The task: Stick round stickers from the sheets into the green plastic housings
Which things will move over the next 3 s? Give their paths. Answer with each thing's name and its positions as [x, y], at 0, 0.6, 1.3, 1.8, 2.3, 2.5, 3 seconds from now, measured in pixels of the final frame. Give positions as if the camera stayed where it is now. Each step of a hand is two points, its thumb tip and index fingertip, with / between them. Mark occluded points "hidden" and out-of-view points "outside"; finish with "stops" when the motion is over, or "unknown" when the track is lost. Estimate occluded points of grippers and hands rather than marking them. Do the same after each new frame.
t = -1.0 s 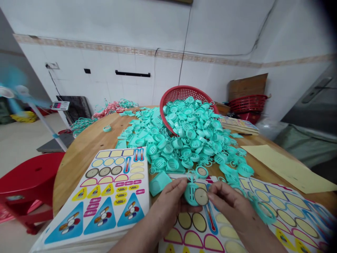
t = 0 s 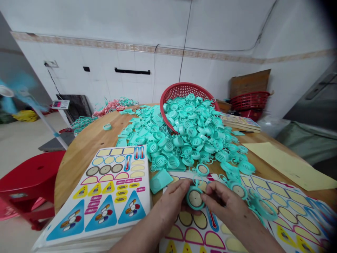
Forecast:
green plastic housing: [195, 198] [194, 200] [194, 199] [193, 196] [193, 194] [195, 196] [242, 216]
left hand: [190, 180]/[197, 183] [192, 181]/[198, 184] [192, 181]/[198, 185] [198, 194]/[200, 193] [202, 199]/[193, 181] [210, 209]/[191, 173] [178, 168]/[174, 165]
right hand: [201, 196]/[209, 200] [201, 197]/[207, 200] [201, 195]/[206, 199] [201, 193]/[205, 197] [195, 192]/[200, 199] [197, 188]/[202, 199] [233, 198]/[241, 206]

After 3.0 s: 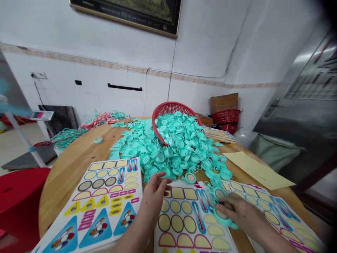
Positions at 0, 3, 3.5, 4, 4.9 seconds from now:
green plastic housing: hidden [164, 186] [166, 189] [172, 194] [178, 198]
printed sticker sheet: [187, 231] hidden hidden [242, 198] [242, 198]
left hand: [170, 175]/[166, 174] [171, 180]/[168, 180] [175, 186]/[171, 184] [175, 185]/[174, 186] [181, 191]/[178, 196]

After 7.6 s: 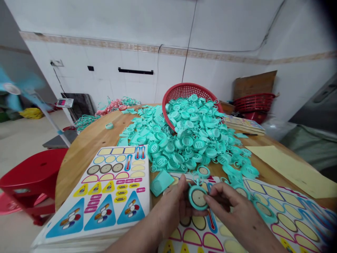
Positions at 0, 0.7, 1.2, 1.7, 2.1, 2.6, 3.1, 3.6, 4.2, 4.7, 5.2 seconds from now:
green plastic housing: [198, 197] [198, 198] [195, 193] [204, 200] [260, 205] [264, 210] stops
green plastic housing: hidden hidden hidden hidden hidden hidden [192, 159] [187, 191] [180, 188] stops
round dial sticker: [199, 198] [198, 198] [222, 200] [244, 202] [259, 204] [264, 209] stops
round dial sticker: [184, 217] [184, 217] [184, 217] [184, 217] [184, 217] [184, 217] [184, 217] [184, 217] [184, 217] [184, 217] [187, 223]
left hand: [186, 175]/[204, 184] [192, 181]/[201, 187] [203, 194]/[205, 188] [211, 209]/[197, 174] [168, 163]/[165, 159] [147, 157]/[145, 153] [167, 163]/[168, 160] [193, 186]/[193, 186] [182, 179]/[182, 183] [186, 183]/[179, 186] [186, 180]/[180, 184]
right hand: [206, 196]/[211, 201] [205, 194]/[210, 200] [202, 195]/[207, 195] [210, 198]/[209, 202] [265, 198]/[271, 207] [175, 166]/[178, 157] [195, 155]/[193, 162] [195, 174]/[197, 177] [195, 209]/[192, 210] [195, 209]/[196, 214] [194, 215]/[202, 220]

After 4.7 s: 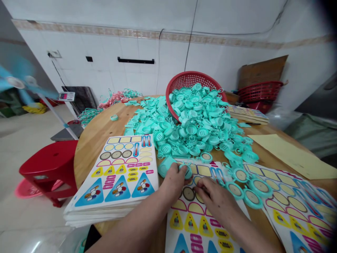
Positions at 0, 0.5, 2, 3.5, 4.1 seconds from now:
green plastic housing: [185, 171] [184, 171] [185, 164] [201, 170] [201, 172]
round dial sticker: [189, 193] [192, 197] [199, 171] stops
left hand: [190, 165]/[185, 168] [190, 163]/[185, 167] [200, 170]/[190, 162] [195, 160]/[200, 161] [196, 162]/[202, 165]
right hand: [199, 187]/[199, 191] [198, 190]/[205, 194] [212, 168]/[210, 168] [209, 169]/[209, 176] [206, 171]/[207, 178]

